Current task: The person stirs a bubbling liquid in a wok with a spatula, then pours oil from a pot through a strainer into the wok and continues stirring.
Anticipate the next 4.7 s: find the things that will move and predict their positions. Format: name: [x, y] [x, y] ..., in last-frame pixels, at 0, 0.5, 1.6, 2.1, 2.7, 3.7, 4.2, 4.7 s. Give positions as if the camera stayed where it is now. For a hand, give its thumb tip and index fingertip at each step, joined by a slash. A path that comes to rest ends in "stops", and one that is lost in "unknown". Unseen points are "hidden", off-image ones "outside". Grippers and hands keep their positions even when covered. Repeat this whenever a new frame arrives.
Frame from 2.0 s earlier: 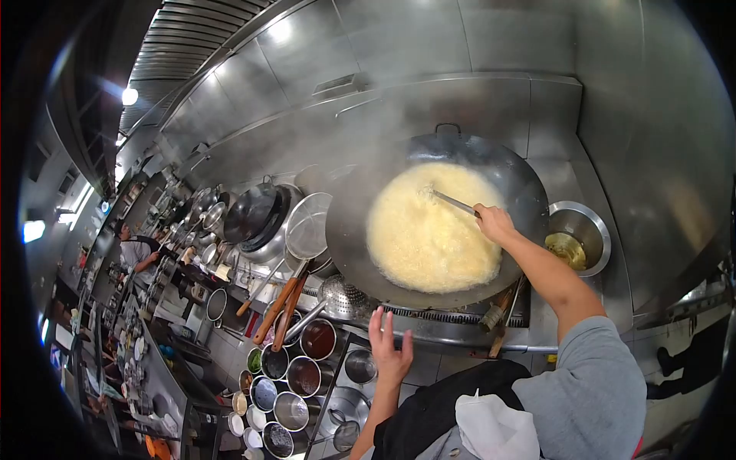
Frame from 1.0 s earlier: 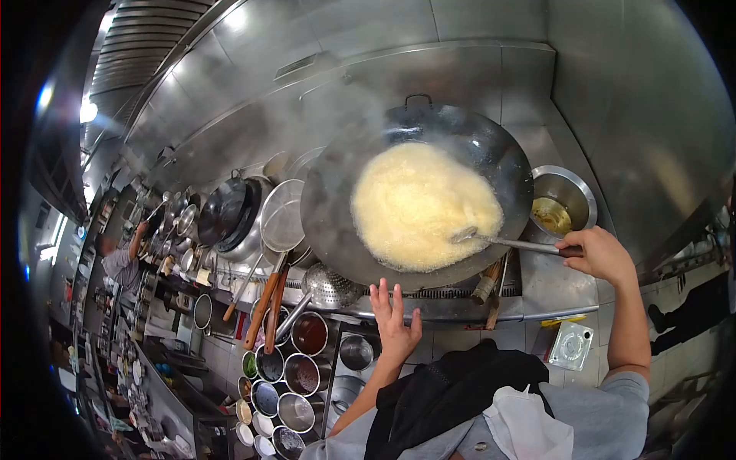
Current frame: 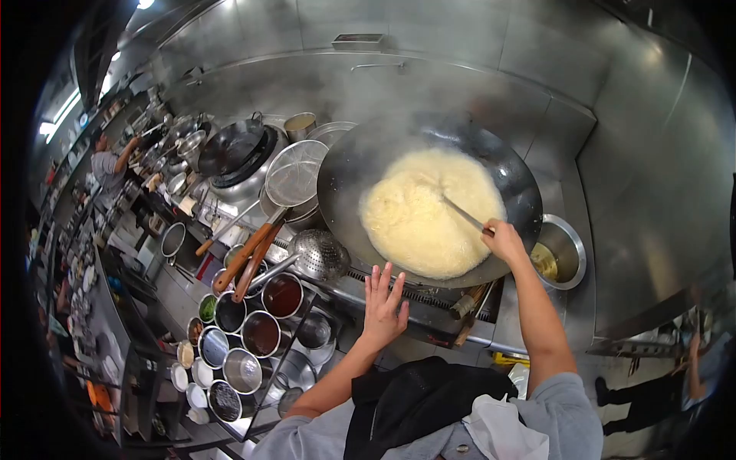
long metal spatula: [462, 213] [454, 260] [483, 189] [520, 208] [532, 266] [431, 198] [459, 257] [406, 235]
left hand: [403, 301]/[403, 270] [402, 299]/[402, 272] [404, 299]/[400, 271] [409, 297]/[404, 270] [401, 296]/[398, 272] [316, 301]/[318, 288] [334, 298]/[339, 286] [331, 299]/[333, 289]
right hand: [485, 233]/[487, 226] [496, 292]/[497, 279] [501, 200]/[502, 190] [552, 223]/[549, 212] [583, 281]/[579, 264] [452, 220]/[453, 211] [502, 298]/[503, 281] [451, 266]/[451, 251]

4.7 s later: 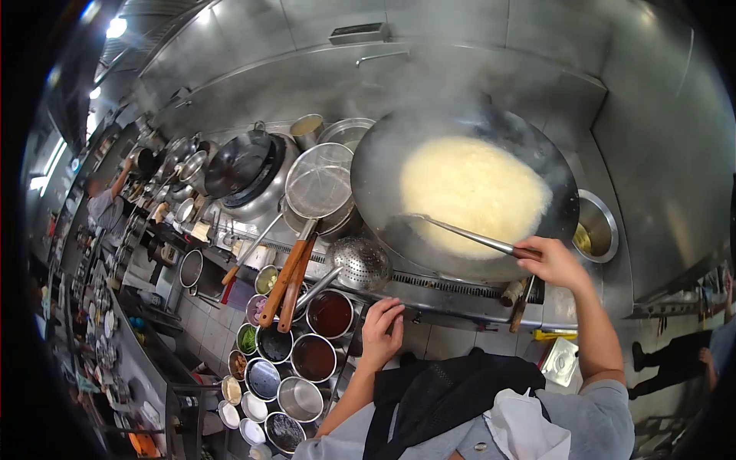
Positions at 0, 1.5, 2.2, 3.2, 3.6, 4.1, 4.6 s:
long metal spatula: [470, 236] [539, 264] [523, 183] [576, 239] [519, 252] [466, 180] [515, 219]
left hand: [400, 315]/[402, 305] [479, 311]/[489, 289] [430, 334]/[431, 333] [475, 298]/[480, 292] [461, 306]/[465, 310] [411, 312]/[399, 335] [450, 304]/[437, 314]
right hand: [522, 262]/[517, 246] [588, 291]/[584, 275] [550, 203]/[545, 191] [619, 265]/[615, 249] [576, 277]/[569, 260] [493, 205]/[494, 195] [540, 241]/[539, 229]

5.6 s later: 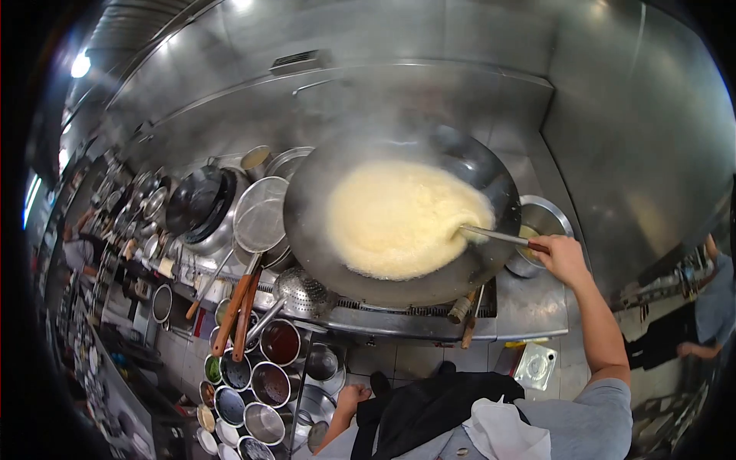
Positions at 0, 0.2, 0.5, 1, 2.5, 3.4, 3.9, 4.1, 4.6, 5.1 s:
long metal spatula: [499, 236] [466, 215] [431, 191] [478, 223] [415, 201] [487, 282] [480, 207] [446, 194] [449, 211] [512, 238]
left hand: [370, 386]/[362, 392] [366, 389]/[365, 393] [360, 409]/[351, 390] [388, 383]/[384, 370] [344, 400]/[343, 397] [403, 336]/[403, 308] [403, 340]/[393, 305] [402, 339]/[393, 305] [407, 334]/[396, 304] [408, 334]/[399, 304]
right hand: [538, 254]/[533, 241] [501, 231]/[495, 218] [465, 201]/[459, 190] [509, 236]/[503, 224] [444, 221]/[444, 207] [539, 306]/[538, 287] [511, 222]/[506, 206] [481, 208]/[476, 194] [478, 220]/[474, 210] [551, 248]/[544, 235]

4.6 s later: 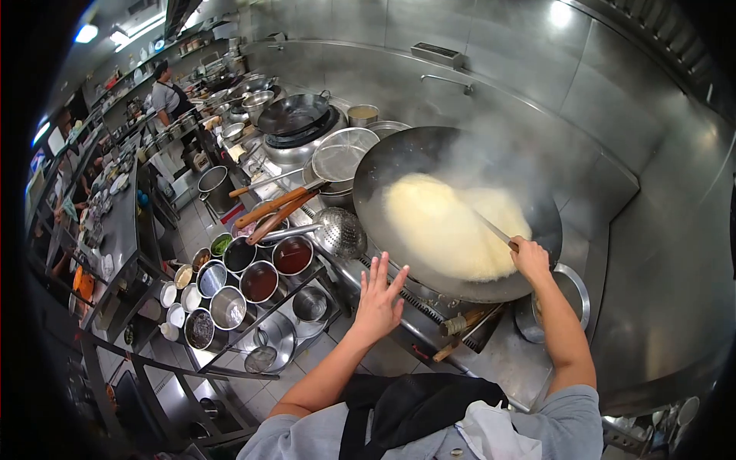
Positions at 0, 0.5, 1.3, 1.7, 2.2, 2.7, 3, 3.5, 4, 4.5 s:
long metal spatula: [495, 229] [531, 277] [438, 228] [466, 204] [456, 237] [474, 291] [505, 300] [507, 299] [505, 299] [510, 311]
left hand: [399, 298]/[407, 264] [399, 299]/[410, 265] [360, 290]/[369, 267] [325, 269]/[333, 251] [358, 272]/[371, 256] [388, 291]/[405, 268] [398, 290]/[407, 257] [405, 289]/[413, 258] [406, 288]/[411, 257] [425, 305]/[431, 281]
right hand: [513, 250]/[515, 240] [560, 305]/[560, 291] [457, 258]/[462, 247] [476, 232]/[482, 224] [471, 271]/[478, 262] [495, 347]/[504, 336] [508, 373]/[510, 363] [497, 372]/[495, 367] [512, 373]/[511, 363] [530, 372]/[537, 360]

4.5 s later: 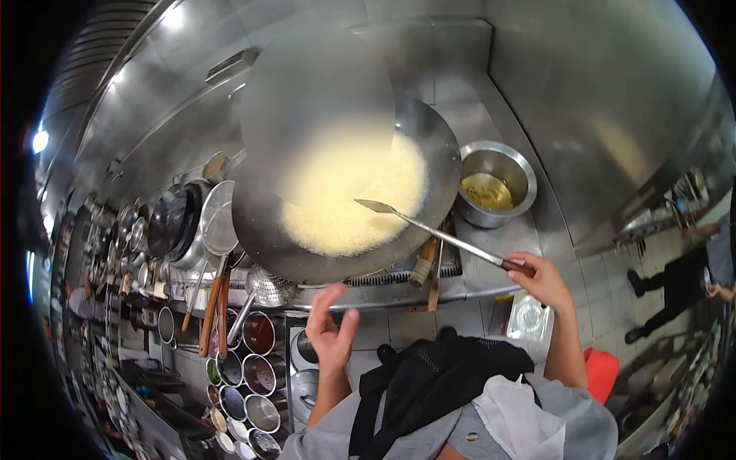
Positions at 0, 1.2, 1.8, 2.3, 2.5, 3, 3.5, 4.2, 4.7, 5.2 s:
long metal spatula: [444, 236] [427, 230] [449, 229] [407, 183] [384, 171] [364, 166] [420, 202] [348, 213] [342, 171] [380, 211]
left hand: [355, 309]/[341, 287] [289, 418]/[301, 423] [236, 458]/outside [331, 307]/[320, 281] [334, 307]/[322, 280] [345, 304]/[325, 276] [342, 302]/[327, 276] [337, 369]/[334, 363] [355, 409]/[352, 406] [346, 385]/[346, 381]
right hand: [509, 273]/[507, 256] [472, 291]/[478, 269] [518, 256]/[504, 234] [444, 191]/[436, 177] [418, 180]/[409, 167] [401, 176]/[392, 166] [468, 215]/[452, 199] [381, 220]/[373, 208] [375, 183]/[372, 170] [421, 220]/[417, 206]

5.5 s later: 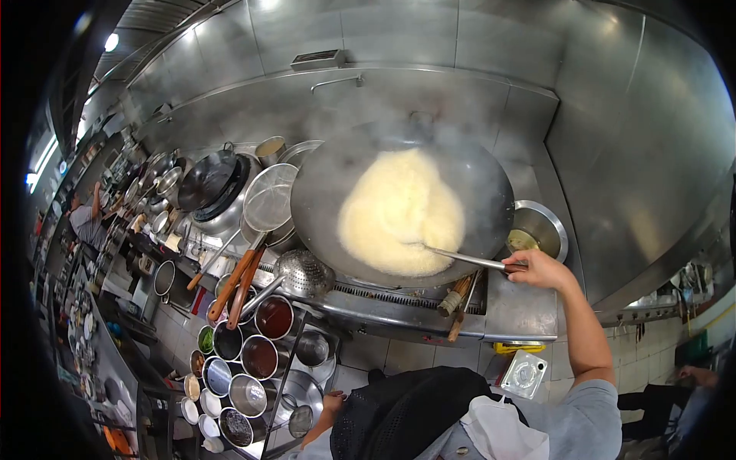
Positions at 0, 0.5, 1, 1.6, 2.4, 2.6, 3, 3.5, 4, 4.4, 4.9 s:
long metal spatula: [467, 259] [499, 234] [431, 194] [471, 191] [503, 252] [507, 256] [559, 246] [499, 280] [472, 288] [416, 305] [416, 305]
mesh strainer with light wooden handle: [269, 205] [269, 205] [269, 205] [269, 205] [269, 205] [269, 205] [269, 205] [269, 205] [269, 204] [265, 184] [200, 175]
left hand: [349, 390]/[345, 385] [348, 400]/[344, 396] [347, 406]/[343, 402] [350, 397]/[346, 393] [374, 386]/[372, 382] [381, 387]/[378, 383] [387, 389]/[381, 385] [367, 393]/[363, 389] [240, 288]/[237, 278] [229, 285]/[226, 267] [183, 299]/[174, 278]
right hand: [510, 277]/[504, 263] [545, 245]/[536, 233] [456, 209]/[453, 197] [514, 240]/[510, 229] [518, 310]/[510, 307] [504, 323]/[501, 315] [515, 296]/[512, 297] [480, 290]/[479, 291] [472, 302]/[481, 289] [273, 314]/[269, 307] [237, 271]/[236, 275]

